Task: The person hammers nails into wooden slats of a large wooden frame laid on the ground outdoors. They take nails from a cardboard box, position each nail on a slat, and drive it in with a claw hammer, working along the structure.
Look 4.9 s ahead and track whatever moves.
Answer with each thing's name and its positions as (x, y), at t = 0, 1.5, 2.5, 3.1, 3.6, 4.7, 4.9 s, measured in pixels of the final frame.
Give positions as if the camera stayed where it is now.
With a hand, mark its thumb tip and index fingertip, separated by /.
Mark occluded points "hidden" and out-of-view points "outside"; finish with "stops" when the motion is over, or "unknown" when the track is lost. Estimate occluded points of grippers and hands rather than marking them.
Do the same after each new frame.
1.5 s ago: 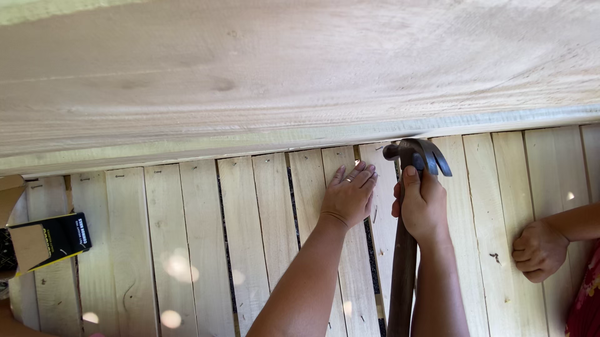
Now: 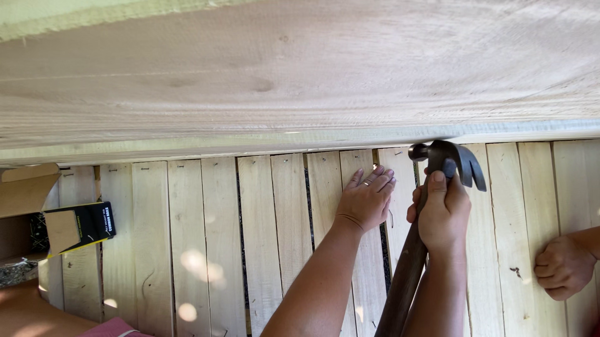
claw hammer with wooden handle: (429, 211) (454, 188) (448, 207) (451, 202) (439, 213) (451, 228) (450, 221)
left hand: (387, 195)/(391, 180) (383, 184)/(382, 173) (384, 189)/(385, 173) (384, 190)/(385, 176) (385, 190)/(384, 174) (385, 192)/(388, 177) (393, 193)/(400, 176)
right hand: (438, 168)/(422, 172) (437, 183)/(467, 179) (402, 157)/(404, 158) (435, 200)/(468, 199) (435, 210)/(429, 224) (449, 221)/(437, 230) (453, 207)/(441, 216)

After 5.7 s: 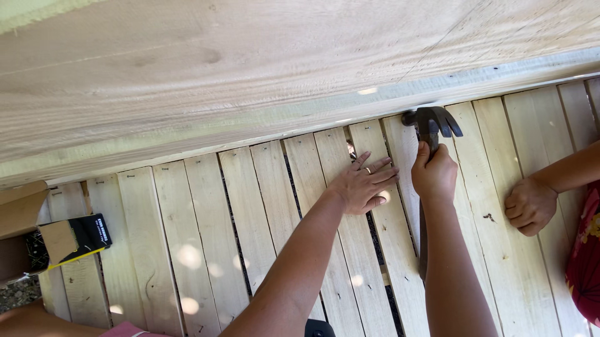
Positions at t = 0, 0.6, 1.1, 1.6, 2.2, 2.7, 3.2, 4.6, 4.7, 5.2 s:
claw hammer with wooden handle: (427, 159) (427, 148) (352, 177) (234, 194) (238, 195) (229, 194) (237, 189) (99, 223) (82, 240) (94, 288)
small bunch of nails: hidden hidden hidden hidden hidden hidden (147, 182) (108, 190) (97, 202) (113, 229)
left hand: (387, 201)/(399, 179) (339, 218)/(352, 194) (265, 179)/(272, 158) (120, 189)/(131, 177) (164, 185)/(169, 184) (144, 191)/(152, 191) (148, 180)/(147, 185) (102, 179)/(116, 180) (87, 189)/(101, 190) (106, 223)/(118, 222)
right hand: (422, 144)/(428, 159) (422, 137)/(428, 149) (340, 166)/(348, 166) (209, 170)/(228, 174) (215, 174)/(232, 179) (208, 174)/(225, 178) (213, 165)/(230, 176) (79, 205)/(92, 199) (61, 218)/(81, 212) (75, 250)/(97, 254)

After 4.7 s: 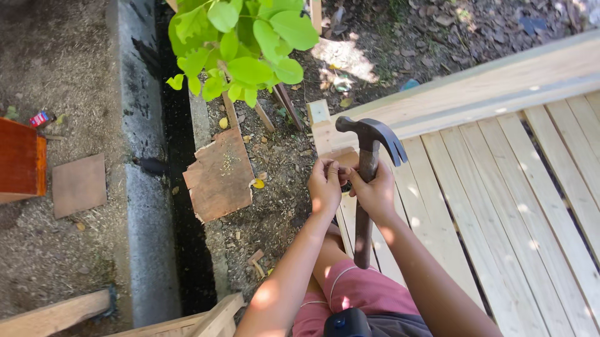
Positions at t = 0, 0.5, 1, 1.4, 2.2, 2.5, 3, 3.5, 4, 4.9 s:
claw hammer with wooden handle: (367, 178) (382, 199) (392, 207) (397, 231) (409, 246) (415, 237) (437, 205) (435, 207) (433, 202) (436, 209)
small bunch of nails: (338, 170) (368, 177) (386, 172) (399, 185) (390, 183) (411, 179) (436, 158) (482, 154) (474, 144) (460, 129)
pale wooden slat: (568, 173) (568, 173) (568, 173) (568, 173) (568, 173) (568, 173) (568, 173) (568, 173) (575, 208) (546, 211)
left hand: (336, 163)/(339, 164) (367, 173)/(368, 175) (384, 174)/(388, 169) (400, 188)/(402, 185) (392, 186)/(390, 185) (413, 182)/(410, 182) (438, 162)/(436, 160) (482, 154)/(485, 151) (476, 148)/(484, 144) (462, 131)/(457, 130)
right hand: (348, 170)/(356, 167) (367, 181)/(375, 185) (386, 188)/(393, 188) (399, 208)/(404, 214) (414, 228)/(416, 234) (420, 220)/(420, 226) (449, 188)/(443, 198) (443, 192)/(442, 204) (439, 189)/(437, 199) (442, 193)/(442, 203)

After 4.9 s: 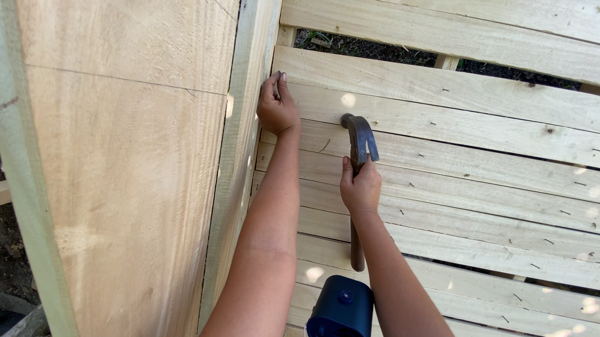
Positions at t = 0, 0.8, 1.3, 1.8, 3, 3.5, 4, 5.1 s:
claw hammer with wooden handle: (359, 176) (372, 178) (371, 178) (370, 178) (371, 177) (370, 176) (372, 175) (377, 176)
small bunch of nails: (279, 75) (282, 70) (279, 70) (290, 76) (277, 65) (278, 62) (280, 59) (284, 58)
left hand: (283, 76)/(279, 77) (283, 70)/(283, 73) (280, 71)/(279, 72) (292, 80)/(292, 80) (279, 66)/(277, 66) (279, 64)/(279, 63) (281, 59)/(279, 58) (285, 60)/(283, 58)
right hand: (346, 158)/(357, 160) (361, 160)/(370, 167) (360, 160)/(369, 167) (360, 160)/(370, 166) (359, 160)/(370, 168) (358, 160)/(369, 167) (360, 160)/(371, 167) (364, 162)/(374, 169)

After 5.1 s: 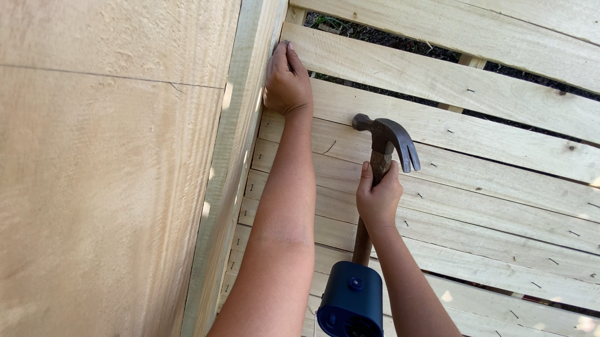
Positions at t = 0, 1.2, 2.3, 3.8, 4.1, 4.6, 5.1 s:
claw hammer with wooden handle: (377, 178) (358, 119) (358, 100) (340, 86) (336, 89) (360, 138) (341, 90)
small bunch of nails: (287, 43) (294, 44) (299, 44) hidden hidden hidden hidden
left hand: (288, 45)/(285, 43) (294, 47)/(294, 47) (302, 47)/(301, 50) (338, 108)/(322, 74) (338, 105)/(325, 71) (341, 104)/(322, 67) (336, 106)/(321, 68)
right hand: (365, 162)/(375, 170) (340, 106)/(355, 106) (339, 80)/(358, 84) (321, 76)/(341, 75) (319, 83)/(338, 80) (360, 86)/(351, 103) (324, 82)/(343, 90)

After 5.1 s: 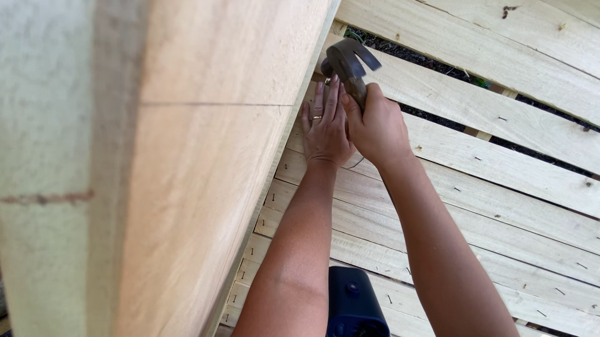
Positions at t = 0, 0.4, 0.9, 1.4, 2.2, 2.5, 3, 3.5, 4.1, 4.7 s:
claw hammer with wooden handle: (361, 103) (369, 96) (381, 88) (373, 81) (393, 97) (409, 79) (382, 81) (404, 79) (389, 102) (421, 132)
left hand: (350, 118)/(339, 79) (355, 120)/(357, 90) (357, 119)/(360, 83) (358, 120)/(357, 90) (358, 115)/(365, 85) (361, 116)/(361, 80) (359, 115)/(360, 81) (358, 116)/(353, 81) (358, 116)/(351, 83) (360, 118)/(353, 95)
right hand: (346, 94)/(362, 103) (352, 95)/(371, 101) (365, 96)/(386, 100) (362, 90)/(384, 89) (380, 95)/(391, 90) (390, 90)/(399, 81) (374, 95)/(394, 85) (385, 62)/(403, 70) (370, 76)/(384, 84) (363, 116)/(379, 105)

